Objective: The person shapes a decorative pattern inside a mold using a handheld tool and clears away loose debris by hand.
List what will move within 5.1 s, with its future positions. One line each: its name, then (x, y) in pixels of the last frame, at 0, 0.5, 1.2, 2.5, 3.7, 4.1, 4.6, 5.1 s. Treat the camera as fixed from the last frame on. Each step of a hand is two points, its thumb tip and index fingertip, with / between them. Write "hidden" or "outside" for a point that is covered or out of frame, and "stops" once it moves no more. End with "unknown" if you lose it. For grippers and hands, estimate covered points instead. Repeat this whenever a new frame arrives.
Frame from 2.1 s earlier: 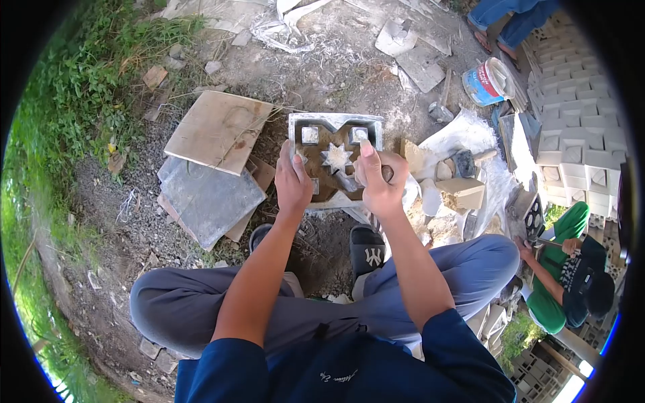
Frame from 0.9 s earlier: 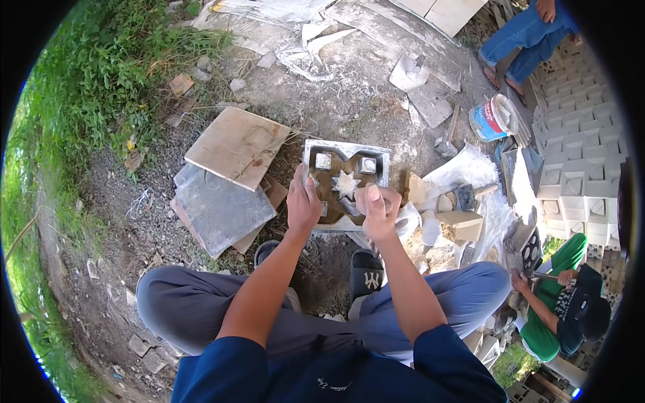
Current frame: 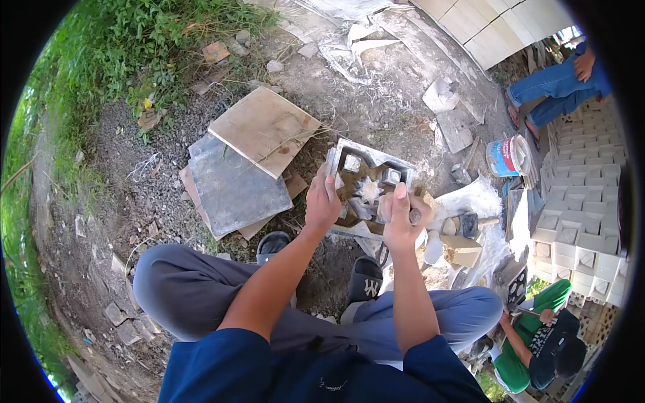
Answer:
right hand: (389, 183)/(390, 213) (385, 180)/(381, 210) (411, 182)/(396, 209) (391, 189)/(382, 213) (419, 196)/(400, 217) (404, 184)/(385, 200) (412, 194)/(393, 210) (408, 201)/(391, 216)

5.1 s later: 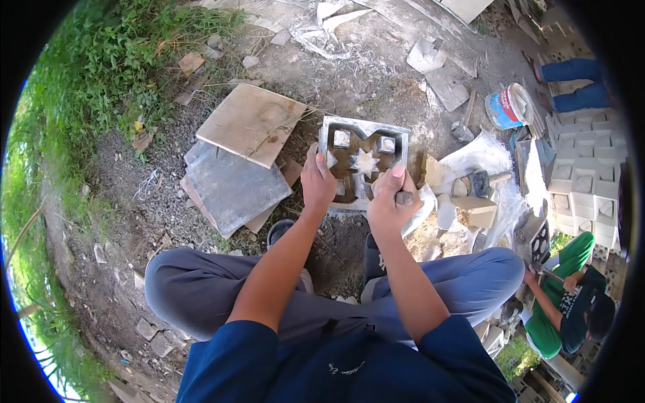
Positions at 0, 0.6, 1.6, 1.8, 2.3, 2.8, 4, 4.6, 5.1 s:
metal tamping tool with rod handle: (380, 191) (375, 182) (385, 192) (379, 195) (375, 174) (377, 172) (375, 187) stops
left hand: (319, 154)/(316, 145) (322, 151)/(319, 143) (320, 154)/(319, 147) (323, 151)/(319, 147) (322, 151)/(321, 152) (322, 151)/(322, 153) (324, 149)/(326, 161) stops
right hand: (395, 165)/(381, 184) (383, 157)/(379, 176) (385, 170)/(384, 199) (377, 183)/(383, 208) (387, 174)/(386, 195) (396, 187)/(396, 204) (372, 184)/(375, 199) (380, 201)/(384, 216) (373, 195)/(377, 209)

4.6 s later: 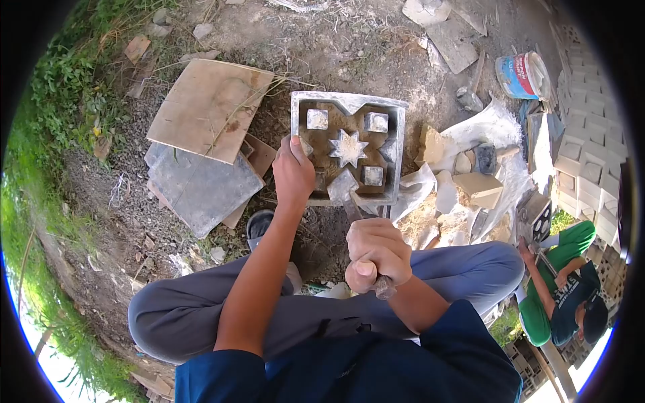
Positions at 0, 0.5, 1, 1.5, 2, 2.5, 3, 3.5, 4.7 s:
metal tamping tool with rod handle: (357, 221) (352, 212) (349, 228) (350, 204) (336, 211) (342, 209) (352, 196) (344, 195) (340, 223)
left hand: (295, 138)/(298, 144) (295, 138)/(298, 145) (294, 138)/(298, 145) (294, 136)/(298, 145) (293, 138)/(295, 139) (291, 138)/(295, 143) (290, 140)/(296, 146) (289, 141)/(297, 150) (337, 187)/(332, 221)
right hand: (359, 257)/(365, 261) (352, 233)/(359, 242) (337, 261)/(358, 266) (335, 228)/(357, 237) (311, 227)/(336, 238) (346, 213)/(352, 223) (347, 182)/(363, 205) (337, 180)/(345, 198) (517, 177)/(467, 128)

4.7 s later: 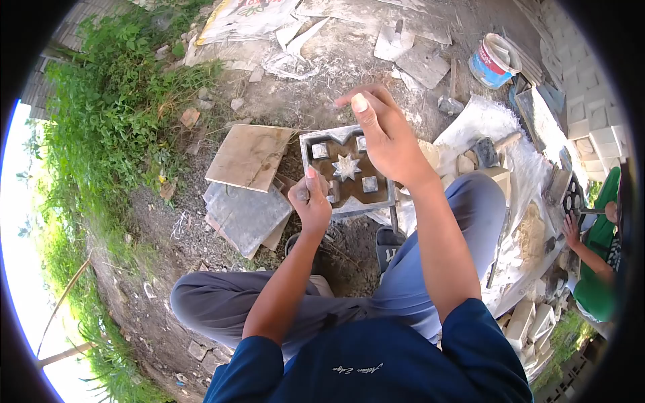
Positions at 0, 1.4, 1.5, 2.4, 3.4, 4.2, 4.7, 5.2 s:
metal tamping tool with rod handle: (317, 192) (322, 183) (329, 180) (322, 184) (314, 198) stops
left hand: (306, 165)/(315, 195) (278, 181)/(317, 193) (296, 171)/(327, 190) (286, 175)/(311, 203) (278, 190)/(308, 209) (301, 170)/(308, 201) (306, 168)/(310, 198) (306, 173)/(312, 203)
right hand: (354, 102)/(345, 102) (352, 135)/(362, 130) (351, 137)/(361, 133) (345, 140)/(356, 135) (342, 148)/(353, 141) (349, 147)/(363, 146) (348, 149)/(356, 144) (349, 148)/(358, 143)

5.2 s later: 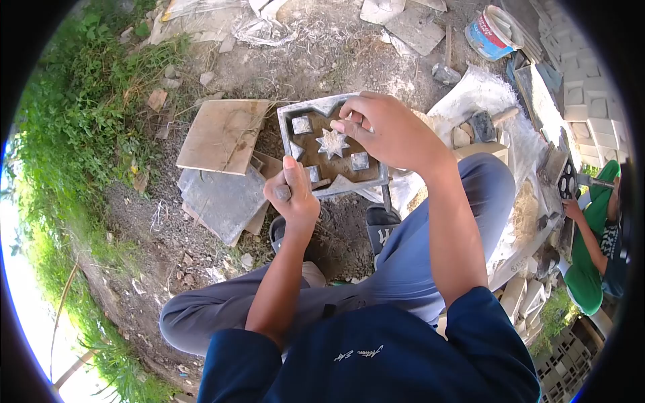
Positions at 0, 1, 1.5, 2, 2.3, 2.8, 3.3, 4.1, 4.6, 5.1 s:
metal tamping tool with rod handle: (303, 187) (315, 177) (323, 175) (322, 169) stops
left hand: (287, 161)/(297, 194) (282, 156)/(308, 183) (281, 164)/(314, 188) (275, 155)/(310, 177) (260, 157)/(300, 179) (252, 162)/(293, 180) (263, 159)/(303, 180) (257, 163)/(303, 182) (263, 159)/(302, 181) (252, 157)/(294, 180)
right hand: (340, 127)/(349, 119) (348, 123)/(360, 116) stops

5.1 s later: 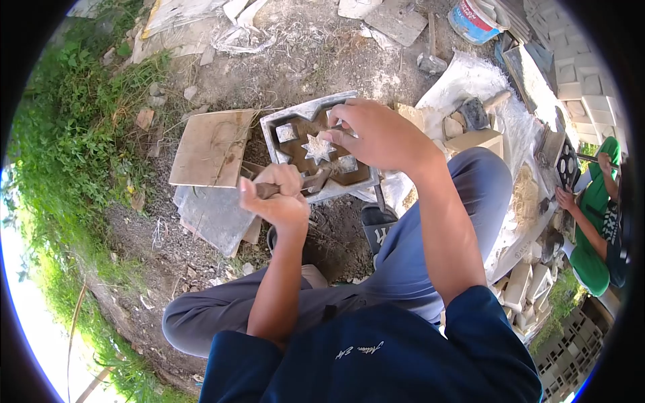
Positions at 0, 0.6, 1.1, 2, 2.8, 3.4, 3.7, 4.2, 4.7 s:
left hand: (231, 179)/(277, 196) (243, 178)/(286, 195) (242, 183)/(286, 193) (249, 180)/(291, 191) (242, 187)/(284, 198) (254, 197)/(294, 204) (247, 185)/(291, 199) (255, 178)/(291, 195) (235, 151)/(276, 176)

